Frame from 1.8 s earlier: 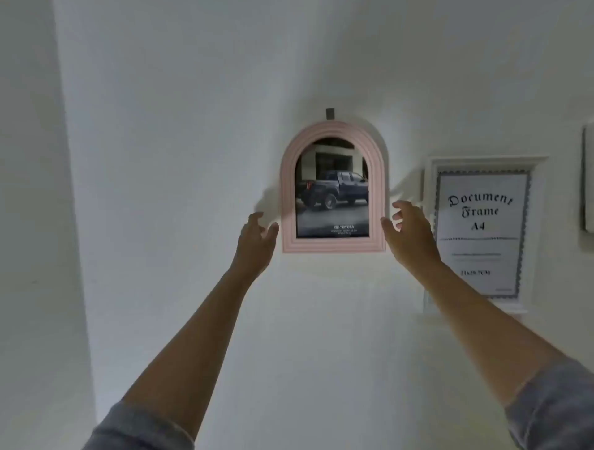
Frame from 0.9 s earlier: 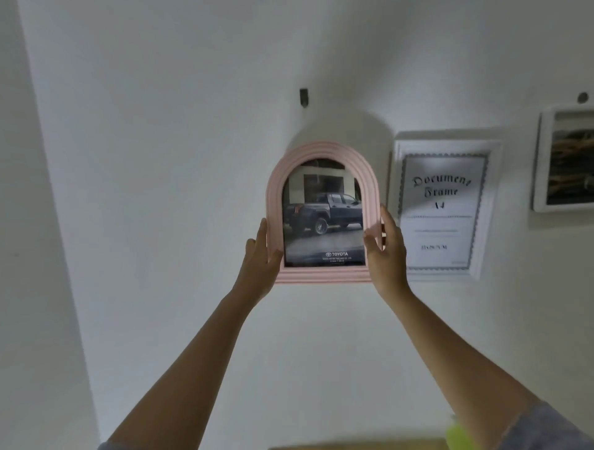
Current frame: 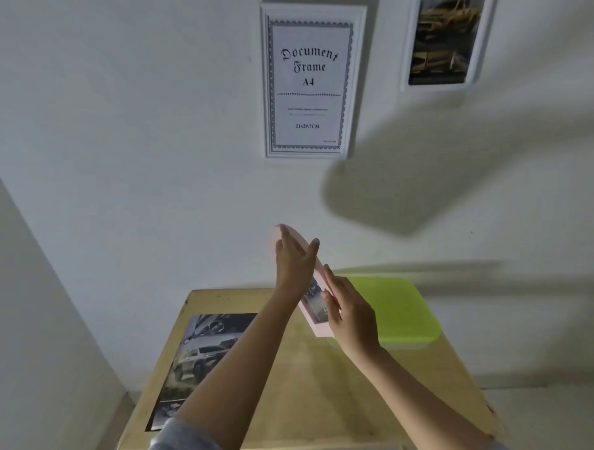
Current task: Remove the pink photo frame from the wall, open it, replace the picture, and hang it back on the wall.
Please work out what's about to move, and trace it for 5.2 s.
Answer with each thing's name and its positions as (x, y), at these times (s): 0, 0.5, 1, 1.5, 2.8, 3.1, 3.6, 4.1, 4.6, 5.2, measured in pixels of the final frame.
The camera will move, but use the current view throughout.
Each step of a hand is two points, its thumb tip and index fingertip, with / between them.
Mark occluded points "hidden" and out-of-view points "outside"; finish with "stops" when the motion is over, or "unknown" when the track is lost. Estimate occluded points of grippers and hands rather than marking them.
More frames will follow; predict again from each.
pink arched photo frame: (306, 281) (277, 308) (293, 368) (311, 414) (305, 392) (305, 393) (305, 396) (302, 397) stops
brown arched backing board: hidden (285, 305) (295, 367) (312, 411) (306, 395) (306, 396) (306, 396) (303, 392) stops
left hand: (315, 238)/(283, 223) (249, 262)/(247, 254) (248, 317)/(259, 312) (284, 397)/(268, 381) (298, 446)/(262, 383) outside/(263, 381) outside/(261, 383) outside/(255, 386) stops
right hand: (327, 292)/(325, 266) (296, 317)/(287, 300) (330, 348)/(329, 335) (342, 394)/(346, 381) (300, 350)/(302, 338) (297, 348)/(302, 340) (293, 347)/(301, 340) (285, 345)/(295, 338) (305, 338)/(300, 326) (328, 380)/(341, 362)

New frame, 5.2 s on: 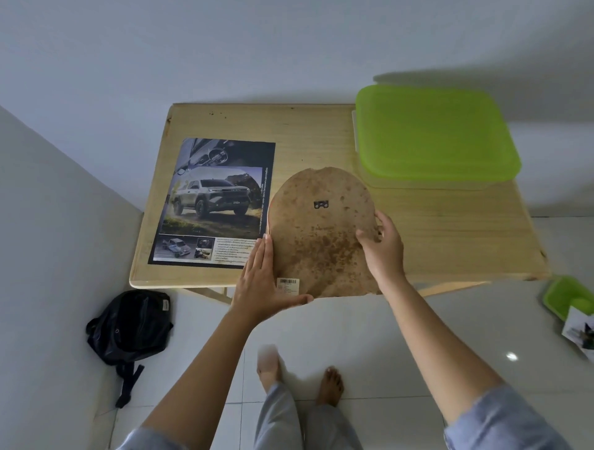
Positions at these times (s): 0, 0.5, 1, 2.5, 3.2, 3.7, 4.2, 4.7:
brown arched backing board: (325, 235) (353, 243) (417, 250) (430, 240) stops
arched dark pickup picture with stained white back: hidden (323, 234) (323, 234) (323, 234) (323, 234) (315, 230) (316, 232) (373, 235)
right hand: (359, 227)/(376, 207) (391, 240)/(406, 224) (458, 246)/(471, 235) (400, 238)/(410, 215) (333, 255)/(361, 228) (317, 253)/(350, 225) (320, 254)/(357, 219) (391, 261)/(411, 228)

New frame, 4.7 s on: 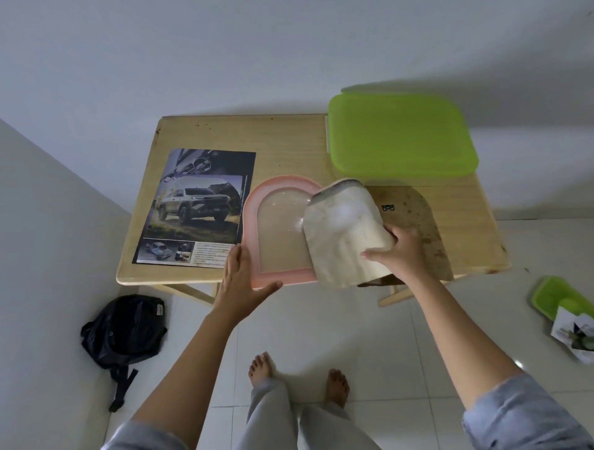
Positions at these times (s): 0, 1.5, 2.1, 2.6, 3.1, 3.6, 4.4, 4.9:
arched dark pickup picture with stained white back: (346, 234) (460, 235) (466, 236) stops
arched silver pickup picture: (190, 220) (190, 220) (190, 220) (190, 220) (199, 223) (168, 203) (247, 176) (297, 237)
left hand: (282, 282)/(244, 242) (281, 280)/(246, 256) (256, 269)/(239, 259) (171, 244)/(161, 218) (171, 248)/(165, 218) (183, 221)/(183, 193) (194, 173)/(197, 155) (256, 248)/(250, 235)
right hand: (355, 256)/(378, 225) (427, 247)/(438, 228) (395, 235)/(401, 218) (210, 204)/(218, 181) (211, 191)/(221, 178) (214, 169)/(216, 154) (275, 174)/(285, 160) (328, 233)/(329, 206)

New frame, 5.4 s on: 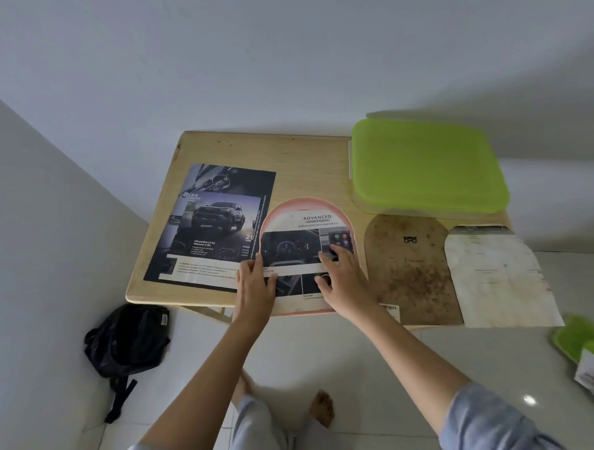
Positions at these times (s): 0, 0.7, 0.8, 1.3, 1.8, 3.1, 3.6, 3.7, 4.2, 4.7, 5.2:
brown arched backing board: (411, 270) (411, 270) (411, 270) (411, 270) (411, 270) (408, 286) (326, 278) (306, 275) (288, 260) (289, 256) (289, 253)
arched silver pickup picture: (307, 262) (291, 252) (290, 253) (277, 247) (277, 247) (277, 247) (277, 247) (277, 247) (277, 247) hidden hidden
left hand: (272, 271)/(258, 251) (257, 253)/(248, 229) (254, 253)/(246, 231) (417, 286)/(399, 252) (413, 299)/(394, 273) (388, 288)/(362, 263) (297, 265)/(276, 246) (275, 263)/(254, 246) (262, 252)/(246, 235) (257, 248)/(244, 227) (265, 252)/(243, 226)
right hand: (319, 273)/(321, 251) (312, 265)/(335, 243) (313, 265)/(332, 241) (439, 279)/(449, 258) (459, 291)/(464, 267) (455, 291)/(466, 274) (371, 272)/(378, 260) (349, 268)/(356, 255) (331, 256)/(341, 240) (324, 259)/(335, 238) (313, 267)/(340, 238)

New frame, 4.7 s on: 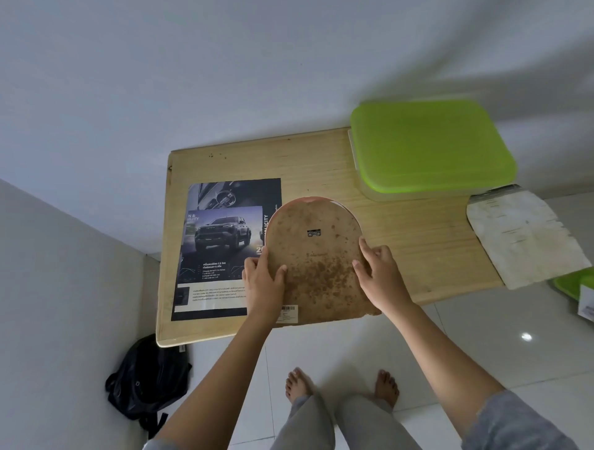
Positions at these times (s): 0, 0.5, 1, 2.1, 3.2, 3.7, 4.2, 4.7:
pink arched photo frame: (317, 260) (317, 260) (318, 256) (318, 255) (317, 251) (319, 254) (321, 232) (295, 133)
brown arched backing board: (317, 264) (317, 260) (318, 256) (318, 254) (317, 250) (319, 254) (321, 231) hidden
left hand: (283, 262)/(263, 243) (293, 265)/(263, 242) (308, 279)/(266, 244) (304, 295)/(271, 252) (302, 240)/(282, 217) (305, 267)/(284, 245) (321, 203)/(307, 179) (288, 100)/(249, 64)
right hand: (355, 260)/(361, 235) (347, 270)/(366, 235) (343, 283)/(365, 238) (336, 291)/(367, 241) (331, 237)/(341, 218) (352, 255)/(358, 233) (361, 218)/(366, 194) (324, 173)/(312, 130)

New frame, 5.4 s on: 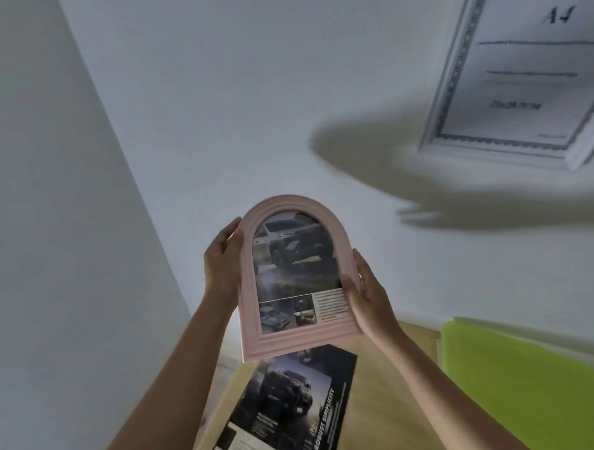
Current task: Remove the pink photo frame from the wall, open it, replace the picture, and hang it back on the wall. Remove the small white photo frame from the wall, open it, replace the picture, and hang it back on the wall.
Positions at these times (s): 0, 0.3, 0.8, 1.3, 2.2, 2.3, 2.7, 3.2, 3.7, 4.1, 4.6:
pink arched photo frame: (297, 278) (284, 160) outside outside outside outside outside stops
arched silver pickup picture: (297, 273) (285, 155) outside outside outside outside outside stops
small white photo frame with yellow truck picture: hidden hidden hidden hidden outside outside outside outside outside outside (525, 186)
left hand: (242, 228)/(240, 218) (216, 100)/(224, 91) outside outside outside outside outside outside outside outside (489, 194)/(486, 144)
right hand: (340, 274)/(348, 250) (331, 165)/(344, 138) outside outside (366, 15)/outside (369, 15)/outside outside outside outside outside outside

